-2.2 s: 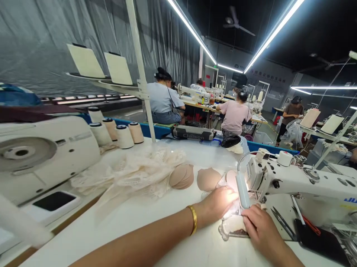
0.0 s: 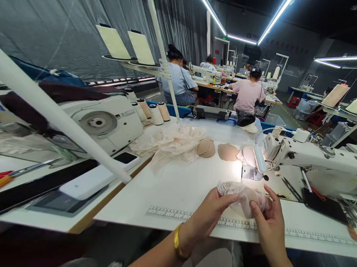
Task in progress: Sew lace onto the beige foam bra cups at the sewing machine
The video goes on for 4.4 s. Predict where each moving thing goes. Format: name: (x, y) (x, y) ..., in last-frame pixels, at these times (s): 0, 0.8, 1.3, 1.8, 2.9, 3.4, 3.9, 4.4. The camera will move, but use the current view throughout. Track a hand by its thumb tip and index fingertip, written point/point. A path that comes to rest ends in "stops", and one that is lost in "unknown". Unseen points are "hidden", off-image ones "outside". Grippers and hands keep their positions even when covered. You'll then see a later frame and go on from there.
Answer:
beige foam bra cup with lace: (244, 202) (244, 206) (243, 204) (245, 202) (251, 197) (250, 195) (254, 190) (254, 190)
left hand: (242, 196)/(244, 199) (244, 188)/(249, 190) (243, 184)/(244, 188) (250, 190)/(252, 188) (252, 197)/(257, 196) (242, 195)/(242, 201) (246, 189)/(243, 194) (245, 189)/(244, 194)
right hand: (254, 202)/(263, 186) (254, 204)/(258, 186) (255, 200)/(256, 188) (255, 202)/(259, 187) (256, 208)/(263, 185) (263, 184)/(253, 188) (264, 184)/(254, 182) (265, 184)/(255, 183)

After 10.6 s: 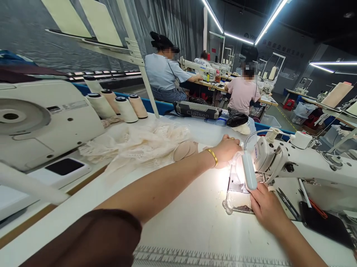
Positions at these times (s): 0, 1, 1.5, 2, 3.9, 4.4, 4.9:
beige foam bra cup with lace: (240, 177) (239, 195) (243, 197) (240, 189) (227, 250) outside outside
beige foam bra cup with lace: (237, 151) (237, 166) (237, 166) (237, 166) hidden hidden hidden
black thread snips: (288, 204) (288, 204) (288, 204) (288, 204) (288, 204) (283, 196) (236, 217)
left hand: (227, 155)/(236, 153) (227, 199)/(228, 206) (238, 192)/(238, 196) (241, 189)/(241, 193) (178, 256)/(196, 225) (194, 222)/(205, 219) (226, 259)/(238, 216)
right hand: (254, 195)/(246, 192) (253, 195)/(249, 198) (254, 195)/(248, 196) (255, 196)/(248, 194) (238, 266)/outside (284, 198)/(282, 198) (234, 226)/(234, 225)

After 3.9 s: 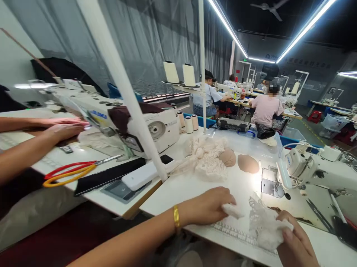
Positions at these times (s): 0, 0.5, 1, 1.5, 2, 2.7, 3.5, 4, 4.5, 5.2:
beige foam bra cup with lace: (267, 226) (256, 260) (243, 235) (241, 251) (239, 257) outside hidden hidden hidden hidden
black thread snips: (321, 216) (311, 204) (268, 209) (258, 212) (266, 219) (277, 212) (320, 220) stops
beige foam bra cup: hidden hidden hidden hidden hidden hidden (251, 163) (251, 163) (251, 164) (249, 198)
cream lace piece: hidden hidden (250, 191) (250, 191) (250, 191) (250, 191) (250, 212) (252, 209) (250, 199) (253, 212)
left hand: (232, 224)/(240, 208) (246, 198)/(249, 202) (269, 225)/(272, 207) (265, 238)/(271, 220) (263, 233)/(264, 206) (242, 201)/(248, 183) (258, 191)/(254, 192) (255, 186)/(251, 193) (248, 164)/(252, 162) (247, 189)/(248, 186)
right hand: (279, 230)/(274, 237) (312, 203)/(311, 204) (271, 212)/(269, 213) (261, 212)/(257, 212) (264, 219)/(262, 220) (286, 219)/(285, 223) (258, 193)/(257, 195) (263, 202)/(263, 206) (258, 200)/(259, 200) (259, 191)/(259, 197)

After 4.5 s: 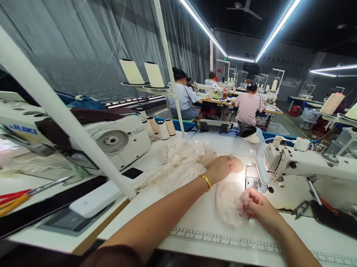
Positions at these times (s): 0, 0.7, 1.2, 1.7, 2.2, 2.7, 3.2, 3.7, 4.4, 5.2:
beige foam bra cup: (235, 165) (231, 201) (243, 193) (252, 191) (253, 191) (253, 191) (253, 191) (252, 191) (251, 176) (247, 216)
cream lace piece: (231, 202) (235, 216) (245, 199) (250, 197) (249, 194) (249, 193) (251, 194) (251, 195) (252, 180) (235, 201)
left hand: (231, 165)/(236, 163) (230, 192)/(230, 189) (232, 191)/(227, 196) (244, 195)/(244, 202) (246, 195)/(246, 201) (252, 196)/(251, 201) (255, 188)/(253, 191) (252, 185)/(253, 190) (245, 180)/(250, 185) (246, 210)/(252, 197)
right hand: (241, 202)/(243, 201) (241, 192)/(243, 198) (259, 198)/(257, 202) (260, 198)/(252, 202) (268, 200)/(257, 201) (268, 200)/(259, 202) (267, 195)/(263, 198) (268, 198)/(260, 196) (262, 194)/(260, 194) (268, 199)/(258, 189)

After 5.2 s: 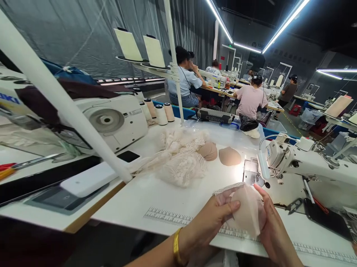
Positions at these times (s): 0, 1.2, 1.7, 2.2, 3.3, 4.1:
beige foam bra cup: (244, 209) (246, 201) (258, 211) (254, 196) (254, 191) (251, 181)
cream lace piece: (234, 194) (234, 189) (255, 234) (258, 216) (255, 209) (255, 195)
left hand: (245, 203)/(250, 191) (249, 183)/(249, 184) (241, 218)/(243, 230) (237, 200)/(245, 207) (242, 192)/(246, 199) (239, 183)/(244, 186)
right hand: (265, 194)/(255, 183) (251, 207)/(261, 190) (258, 200)/(253, 203) (262, 191)/(255, 192) (265, 189)/(258, 191) (269, 187)/(262, 184)

